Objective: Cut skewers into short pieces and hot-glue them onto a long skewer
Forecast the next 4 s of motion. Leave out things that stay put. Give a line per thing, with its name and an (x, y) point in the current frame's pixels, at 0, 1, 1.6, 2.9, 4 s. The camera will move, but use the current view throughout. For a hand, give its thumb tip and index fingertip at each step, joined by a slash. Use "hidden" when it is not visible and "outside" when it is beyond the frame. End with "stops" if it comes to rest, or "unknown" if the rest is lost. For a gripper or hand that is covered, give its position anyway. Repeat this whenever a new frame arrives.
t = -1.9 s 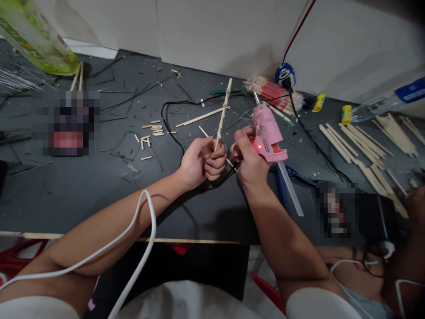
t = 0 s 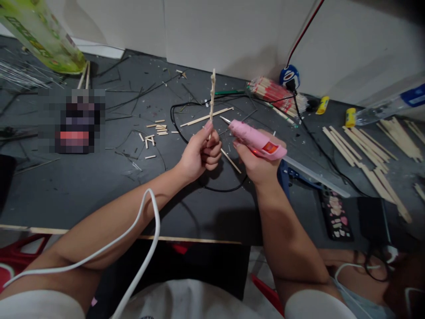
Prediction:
right hand: (233, 141)/(238, 145) (229, 142)/(240, 153) (233, 143)/(244, 155) stops

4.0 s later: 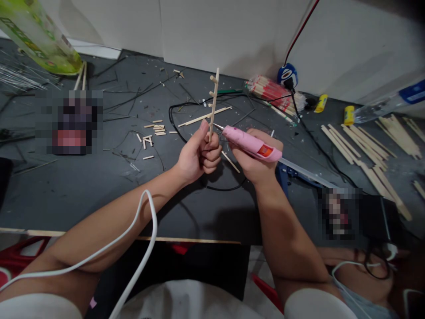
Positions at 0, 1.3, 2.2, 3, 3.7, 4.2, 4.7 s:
long wooden skewer with glued pegs: (214, 104) (208, 104) (136, 75) (161, 64) (191, 74) (217, 97) (227, 105)
pink hot glue gun: (250, 144) (272, 131) (281, 121) (251, 140) (253, 144) (257, 149) (257, 149)
left hand: (203, 115)/(205, 146) (201, 113)/(200, 145) (131, 78)/(154, 115) (154, 77)/(165, 119) (168, 81)/(178, 119) (200, 117)/(193, 134) (212, 133)/(203, 145)
right hand: (230, 143)/(242, 153) (245, 134)/(247, 142) (267, 123)/(267, 126) (251, 146)/(259, 153) (229, 136)/(231, 144) (333, 100)/(304, 114) (218, 129)/(217, 120)

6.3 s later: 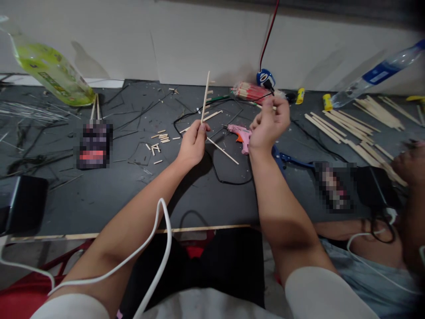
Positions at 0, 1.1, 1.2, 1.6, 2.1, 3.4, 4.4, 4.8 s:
long wooden skewer with glued pegs: (205, 98) (194, 95) (194, 96) (192, 96) (190, 96) (195, 101) (210, 106) (218, 109)
left hand: (206, 122)/(209, 132) (201, 119)/(204, 128) (201, 119)/(203, 128) (199, 118)/(202, 127) (197, 117)/(200, 126) (201, 122)/(203, 131) unknown
right hand: (272, 97)/(264, 106) (237, 110)/(241, 114) (238, 109)/(237, 112) (233, 113)/(233, 117) (231, 114)/(227, 116) (193, 312)/(197, 283) (297, 118)/(256, 136) (297, 106)/(263, 135)

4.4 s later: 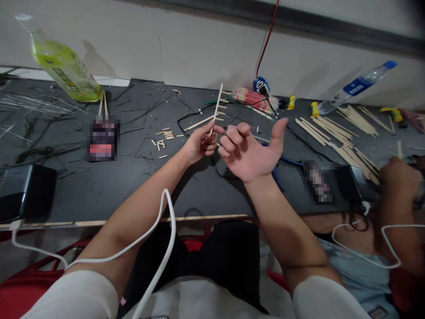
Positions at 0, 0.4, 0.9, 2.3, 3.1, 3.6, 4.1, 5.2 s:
long wooden skewer with glued pegs: (215, 107) (222, 109) (228, 114) (234, 116) (200, 102) (206, 103) (201, 103) (208, 113)
right hand: (288, 119)/(255, 132) (288, 109)/(260, 134) (291, 116)/(264, 139) (296, 120)/(260, 140) (314, 122)/(287, 135) (225, 134)/(228, 125) (236, 125)/(232, 126) (202, 243)/(204, 242)

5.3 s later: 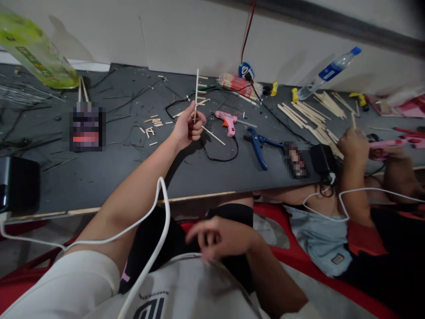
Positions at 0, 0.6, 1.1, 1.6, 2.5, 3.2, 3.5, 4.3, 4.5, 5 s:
long wooden skewer with glued pegs: (197, 95) (205, 96) (221, 101) (221, 107) (230, 113) (212, 97) (207, 94) (217, 103) (213, 98) (196, 91)
left hand: (195, 99)/(201, 121) (209, 112)/(210, 126) (217, 124)/(224, 135) (223, 132)/(224, 139) (235, 140)/(230, 147) (228, 131)/(222, 134) (224, 126)/(221, 131) (227, 135)/(224, 139) (221, 117)/(224, 133) (203, 101)/(210, 123)
right hand: (200, 228)/(198, 216) (205, 185)/(195, 173) (215, 150)/(213, 141) (233, 128)/(234, 131) (258, 122)/(257, 127) (262, 138)/(268, 133) (291, 150)/(304, 144) (221, 139)/(221, 139) (226, 138)/(225, 138) (231, 148)/(230, 152)

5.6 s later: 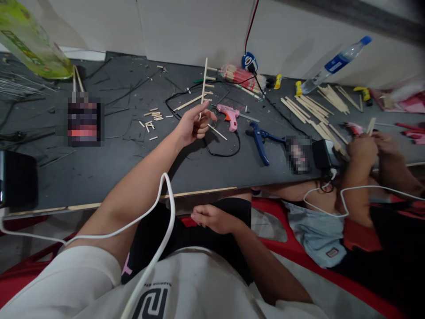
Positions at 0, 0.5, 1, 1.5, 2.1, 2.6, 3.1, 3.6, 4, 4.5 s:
long wooden skewer with glued pegs: (204, 87) (208, 88) (208, 89) (207, 89) (197, 82) (243, 100) (256, 119) (259, 125) (259, 121) (250, 111)
left hand: (210, 98)/(213, 120) (212, 102)/(214, 122) (211, 102)/(214, 122) (211, 101)/(214, 121) (206, 100)/(202, 115) (236, 144)/(216, 143) (229, 158)/(219, 152) (232, 158)/(221, 154) (235, 154)/(221, 154) (229, 140)/(217, 146)
right hand: (191, 218)/(199, 227) (200, 222)/(189, 216) (298, 156)/(241, 142) (280, 146)/(238, 143) (272, 56)/(255, 84) (179, 120)/(175, 116) (168, 122)/(161, 116) (169, 121)/(160, 117) (168, 121)/(161, 120) (171, 111)/(167, 112)

